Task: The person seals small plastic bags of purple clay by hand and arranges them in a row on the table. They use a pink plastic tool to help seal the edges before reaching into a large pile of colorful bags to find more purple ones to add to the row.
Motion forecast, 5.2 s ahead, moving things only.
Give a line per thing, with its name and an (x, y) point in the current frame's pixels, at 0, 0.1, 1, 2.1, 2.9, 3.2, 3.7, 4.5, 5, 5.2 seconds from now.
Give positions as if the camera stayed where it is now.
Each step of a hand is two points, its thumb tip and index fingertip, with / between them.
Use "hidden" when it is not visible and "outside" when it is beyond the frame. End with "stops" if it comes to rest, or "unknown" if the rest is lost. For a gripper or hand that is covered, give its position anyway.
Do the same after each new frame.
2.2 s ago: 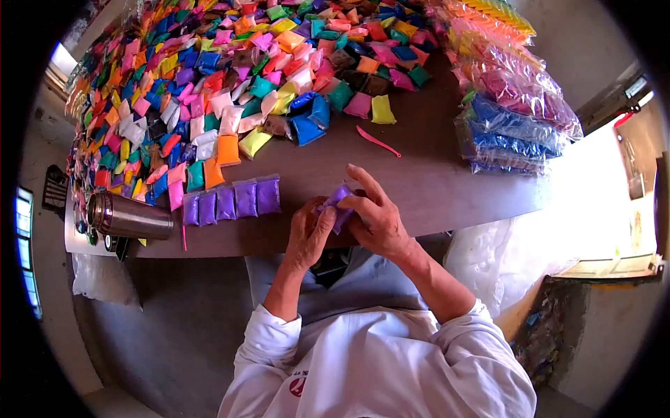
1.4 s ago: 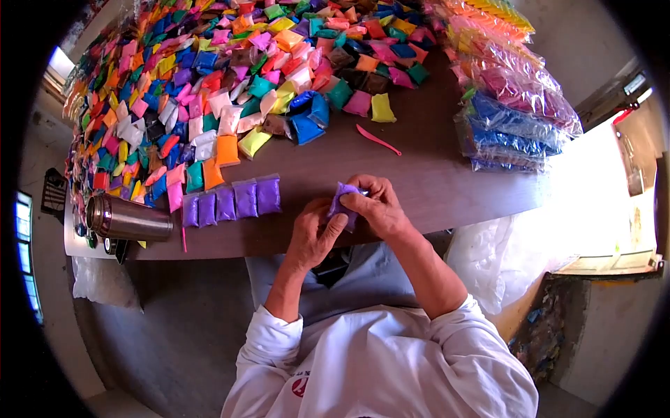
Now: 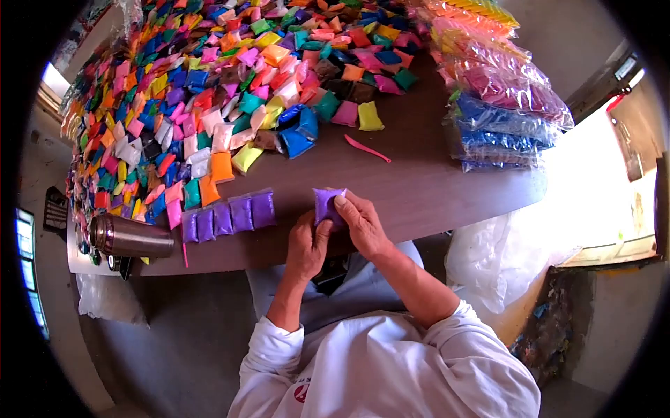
small bag of purple clay: (329, 206) (331, 206) (336, 206) (336, 207) (335, 206) (330, 183) (289, 196) (281, 204) stops
left hand: (329, 220)/(325, 213) (332, 221)/(327, 214) (340, 223)/(335, 218) (345, 224)/(336, 220) (344, 224)/(337, 219) (337, 222)/(332, 227) (341, 228)/(333, 231) stops
right hand: (334, 199)/(324, 206) (339, 198)/(329, 208) (330, 204)/(329, 204) (329, 206)/(324, 200) (331, 210)/(327, 205) (327, 187)/(325, 178) (305, 203)/(286, 190) (285, 206)/(281, 191) (293, 180)/(292, 171) (315, 106)/(312, 96)

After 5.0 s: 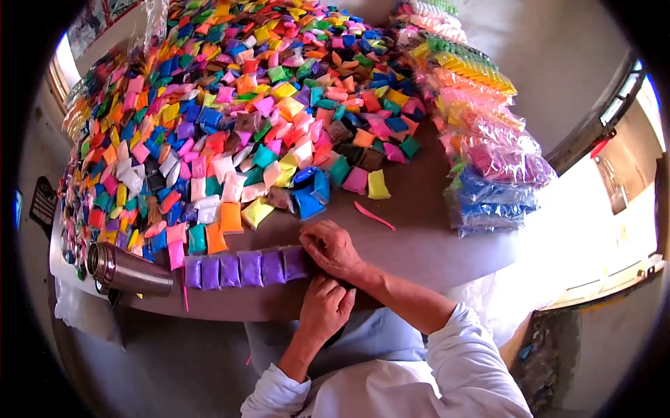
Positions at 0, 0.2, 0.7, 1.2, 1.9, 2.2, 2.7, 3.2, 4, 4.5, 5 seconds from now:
small bag of purple clay: hidden hidden hidden hidden (391, 213) (390, 232) (360, 275) (359, 272) (354, 278) stops
left hand: (352, 293)/(342, 298) (353, 293)/(344, 297) (354, 290)/(347, 293) (353, 292)/(346, 293) (353, 290)/(345, 294) (353, 289)/(344, 293) (354, 291)/(344, 290) (349, 289)/(342, 291) (345, 288)/(338, 291) (334, 282)/(333, 283) (345, 288)/(339, 286)
right hand: (306, 242)/(306, 234) (333, 173)/(331, 163) (389, 131)/(394, 126) (374, 129)/(379, 114) (391, 190)/(392, 187) (395, 224)/(388, 219) (362, 272)/(357, 266) (356, 276)/(353, 279) (359, 279)/(351, 278) (359, 282)/(353, 271) (350, 287)/(348, 280)

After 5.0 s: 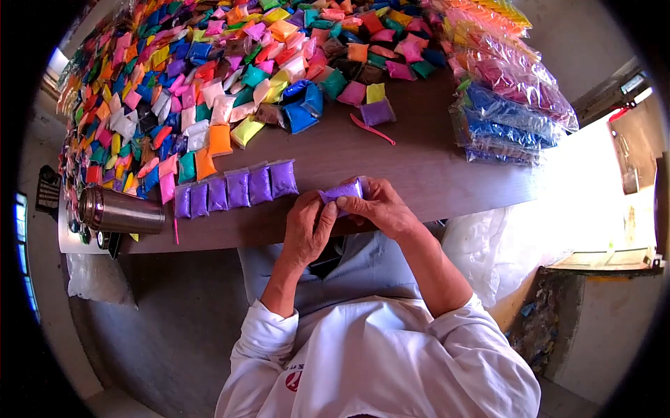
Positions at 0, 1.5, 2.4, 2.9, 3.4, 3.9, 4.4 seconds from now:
pink plastic clay knife: (373, 131) (373, 131) (369, 130) (384, 175) (359, 168) (334, 170) (347, 183)
left hand: (335, 204)/(330, 204) (342, 208)/(332, 206) (336, 205)/(325, 209) (329, 199)/(326, 206) (341, 207)/(335, 208) (339, 209)/(334, 206) (348, 215)/(339, 207)
right hand: (340, 202)/(339, 195) (349, 191)/(345, 187) (376, 133)/(379, 130) (384, 186)/(379, 182) (347, 187)/(347, 184) (333, 203)/(331, 191) (349, 205)/(345, 198)

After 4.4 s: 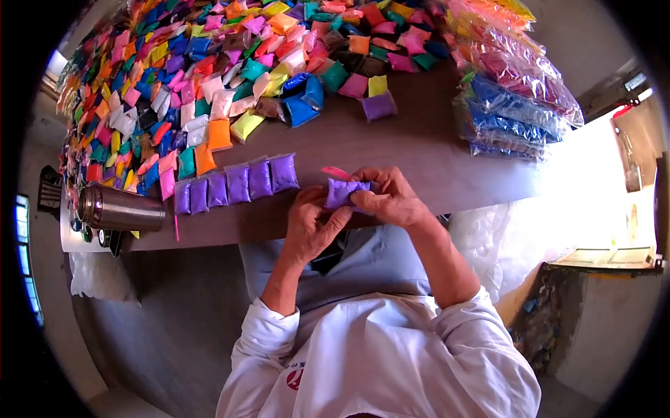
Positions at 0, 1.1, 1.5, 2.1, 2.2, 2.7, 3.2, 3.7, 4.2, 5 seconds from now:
small bag of purple clay: (348, 194) (330, 197) stops
pink plastic clay knife: (349, 177) (359, 180) (362, 176) (388, 174) (391, 178) (399, 186) (404, 183) (398, 188) (400, 186) (393, 188)
left hand: (350, 209)/(341, 201) (337, 203)/(327, 197) (343, 204)/(334, 202) (334, 200)/(329, 196) (337, 201)/(329, 195) (335, 200)/(327, 194) (332, 199)/(326, 195) (335, 201)/(329, 198) stops
right hand: (351, 200)/(346, 192) (358, 195)/(356, 200) (354, 190)/(352, 191) (409, 186)/(389, 173) (412, 200)/(391, 177) (412, 182)/(389, 179) (433, 177)/(397, 177) (418, 181)/(387, 184) (419, 178)/(390, 183) (412, 180)/(383, 185)

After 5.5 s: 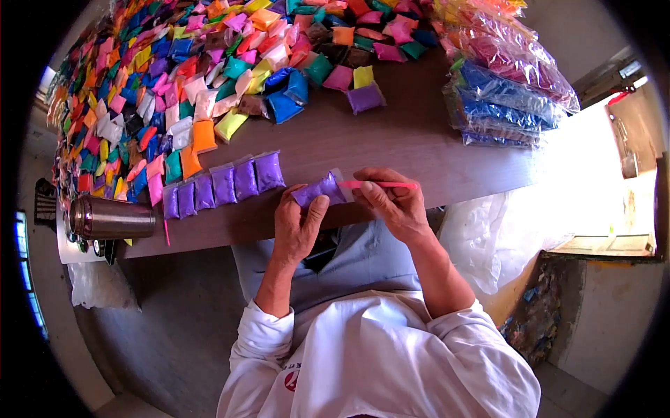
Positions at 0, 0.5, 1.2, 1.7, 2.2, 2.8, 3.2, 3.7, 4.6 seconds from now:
pink plastic clay knife: (378, 184) (375, 185) (372, 183) (366, 176) (406, 166) (389, 184) (386, 183) (380, 183) (386, 177)
right hand: (367, 183)/(358, 179) (351, 182)/(349, 177) (347, 178)/(354, 177) (341, 170)/(350, 173) (385, 158)/(384, 157) (369, 185)/(369, 177) (366, 185)/(366, 179) (361, 184)/(360, 180) (366, 171)/(370, 170)

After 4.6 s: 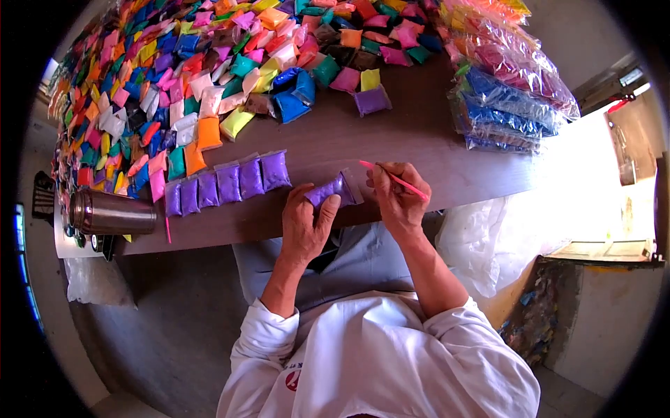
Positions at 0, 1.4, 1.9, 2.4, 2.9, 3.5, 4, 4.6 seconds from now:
pink plastic clay knife: (395, 179) (392, 196) (387, 196) (374, 188) (374, 179) (427, 154) (426, 134) (426, 134)
right hand: (374, 173)/(377, 171) (372, 190)/(377, 189) (369, 192)/(371, 191) (352, 181)/(361, 180) (360, 172)/(368, 174) (425, 149)/(425, 129) (363, 192)/(365, 183) (335, 196)/(334, 199)

